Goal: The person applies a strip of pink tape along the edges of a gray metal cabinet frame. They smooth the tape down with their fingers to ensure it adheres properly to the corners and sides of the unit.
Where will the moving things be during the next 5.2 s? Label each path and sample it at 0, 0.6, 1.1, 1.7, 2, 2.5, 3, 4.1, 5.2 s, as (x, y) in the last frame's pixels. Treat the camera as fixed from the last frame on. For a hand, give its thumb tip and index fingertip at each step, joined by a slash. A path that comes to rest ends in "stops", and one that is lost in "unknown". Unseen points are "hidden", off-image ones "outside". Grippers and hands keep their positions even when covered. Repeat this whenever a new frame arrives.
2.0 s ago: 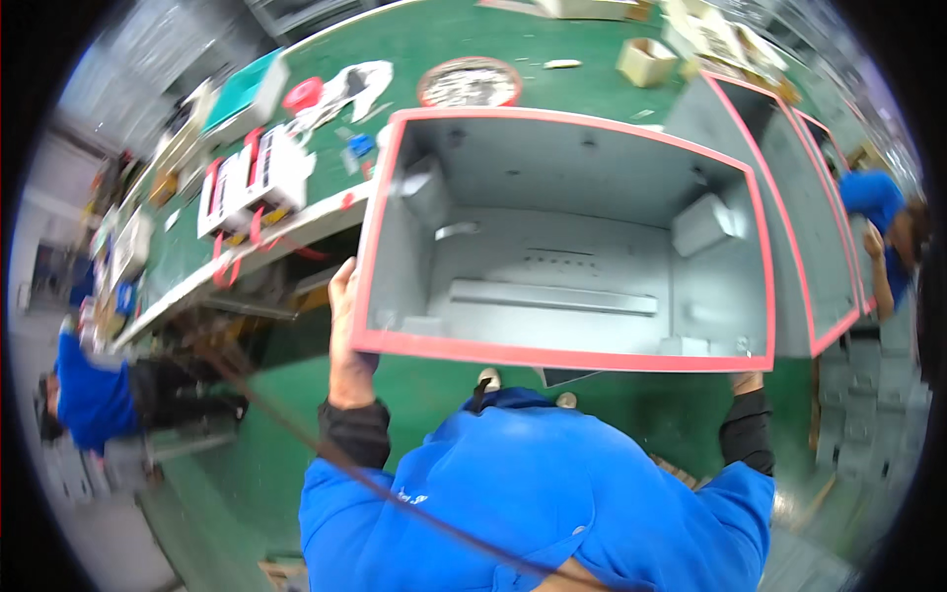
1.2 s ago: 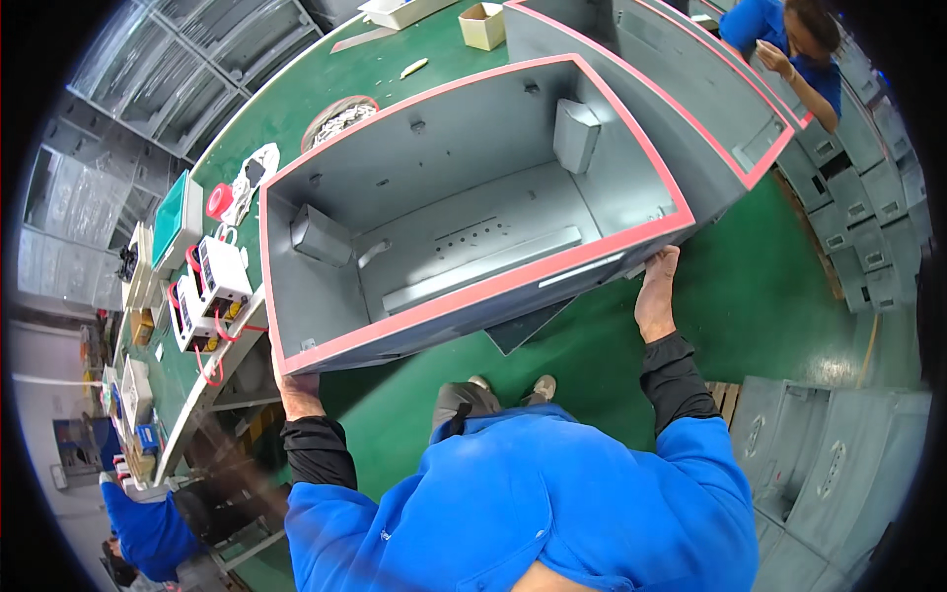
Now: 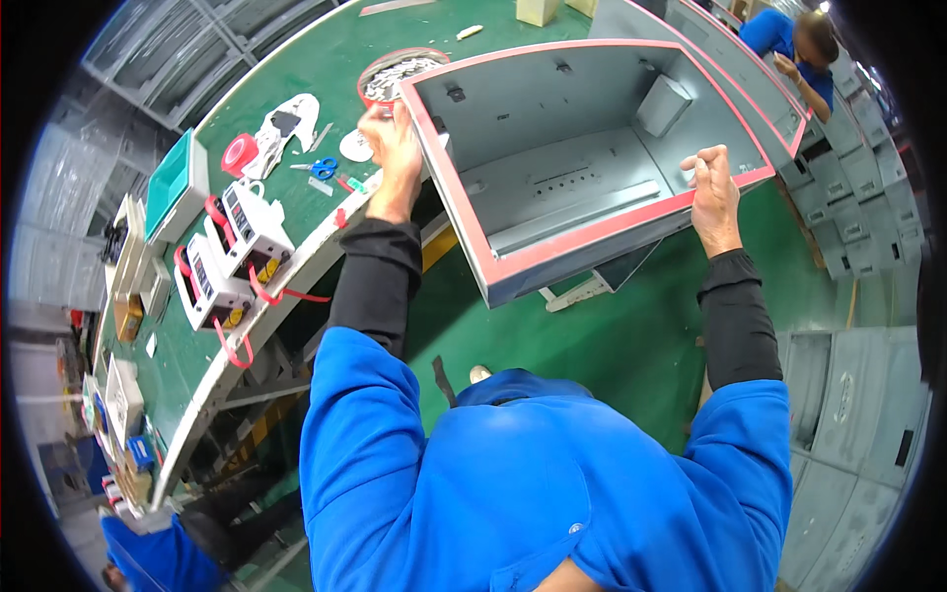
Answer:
gray metal cabinet with pink-taped rim: (577, 166) (583, 153) (578, 158) (576, 171) (561, 163) (553, 163) (569, 179) (559, 184) (570, 213)
left hand: (401, 112)/(376, 115) (475, 479)/(459, 481) (435, 411)/(418, 406) (389, 96)/(389, 92) (409, 96)/(406, 88) (415, 96)/(410, 86) (395, 115)/(388, 112) (457, 331)/(460, 308) (454, 299)/(442, 283)
right hand: (701, 158)/(698, 158) (691, 153)/(692, 146) (686, 148)/(693, 141) (710, 154)/(714, 151) (710, 160)/(715, 162) (715, 157)/(716, 154) (724, 147)/(719, 140) (710, 393)/(698, 364) (682, 374)/(668, 348)

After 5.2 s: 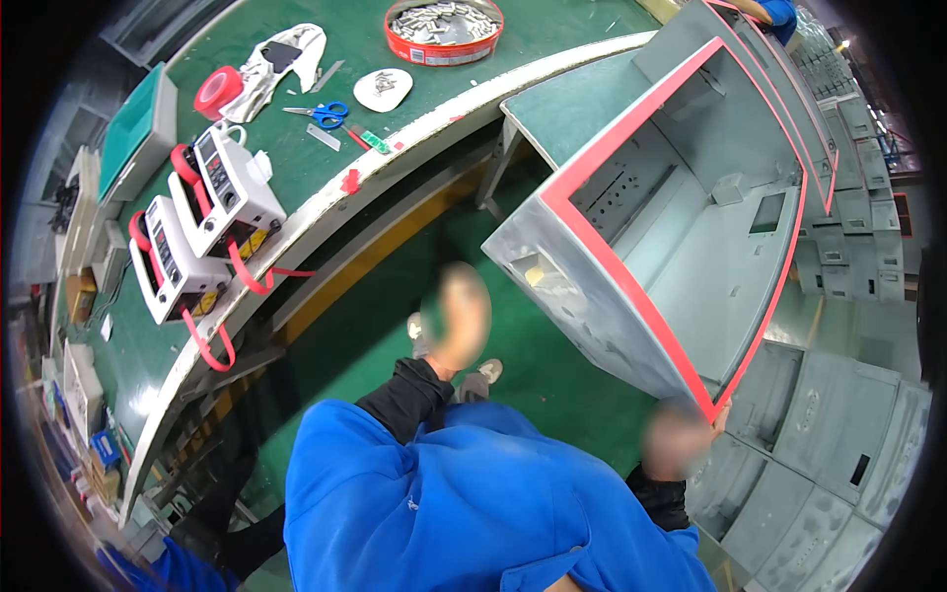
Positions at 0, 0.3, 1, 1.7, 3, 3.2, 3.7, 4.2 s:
gray metal cabinet with pink-taped rim: (666, 244) (667, 248) (659, 256) (651, 258) (655, 240) (657, 235) (654, 236) (669, 235)
left hand: (483, 294)/(469, 274) (498, 315)/(493, 286) (486, 308)/(506, 276) (512, 315)/(530, 263) (503, 322)/(528, 297) (508, 314)/(535, 286) (345, 350)/(353, 337) (385, 379)/(372, 358)
right hand: (728, 409)/(720, 384) (772, 420)/(779, 393) (763, 319)/(763, 290) (759, 314)/(756, 288) (746, 307)/(754, 297) (745, 306)/(754, 297) (747, 298)/(749, 281) (737, 298)/(741, 280)

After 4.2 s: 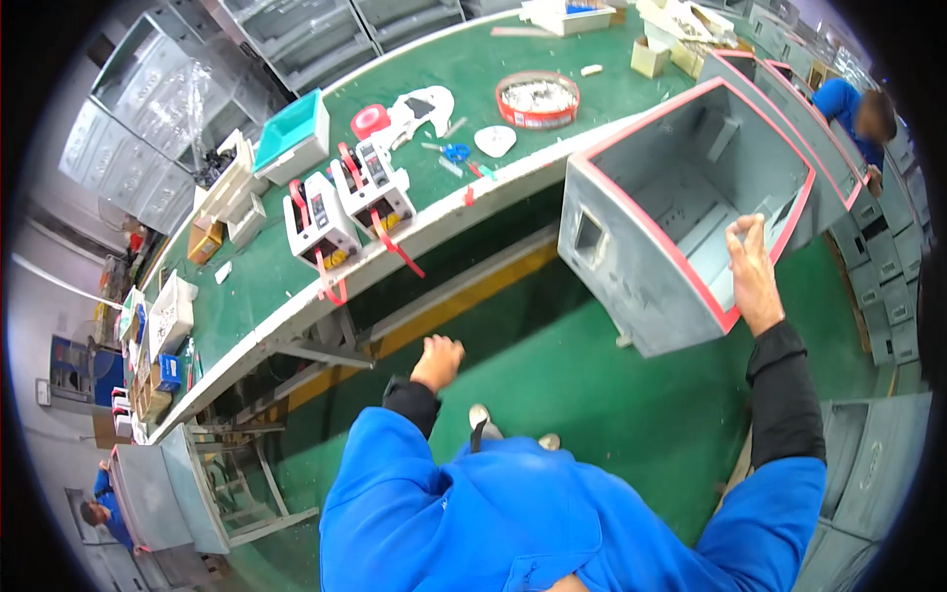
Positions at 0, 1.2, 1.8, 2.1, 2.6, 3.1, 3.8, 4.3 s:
green-handled utility knife: (485, 170) (462, 171) (566, 269) (568, 261) stops
left hand: (461, 355)/(455, 337) (458, 193)/(450, 177) (560, 289)/(556, 277) (563, 277)/(558, 274) stops
right hand: (727, 231)/(733, 225) (751, 261)/(758, 246) (771, 270)/(767, 247) stops

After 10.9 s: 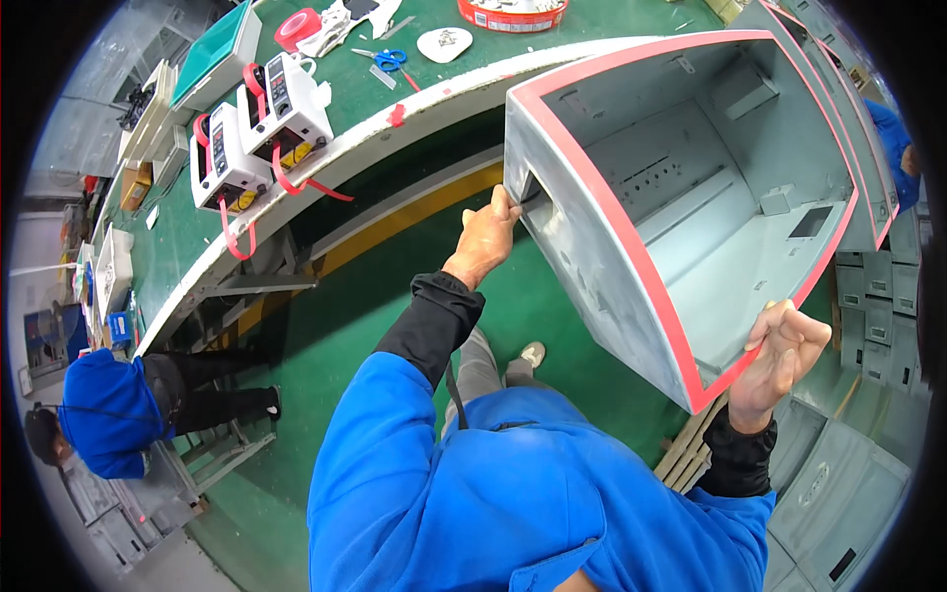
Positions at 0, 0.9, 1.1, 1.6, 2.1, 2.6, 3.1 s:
gray metal cabinet with pink-taped rim: (675, 207) (675, 212) (674, 211) (673, 215) (671, 214) (675, 213) (663, 224)
green-handled utility knife: (522, 207) (524, 217) (523, 209) (521, 210) (521, 212) (507, 226) (531, 231)
left hand: (517, 213)/(509, 209) (518, 225)/(512, 218) (517, 220)/(510, 212) (516, 222)/(509, 215) (515, 221)/(509, 214) (505, 236)/(498, 233) (521, 233)/(515, 231)

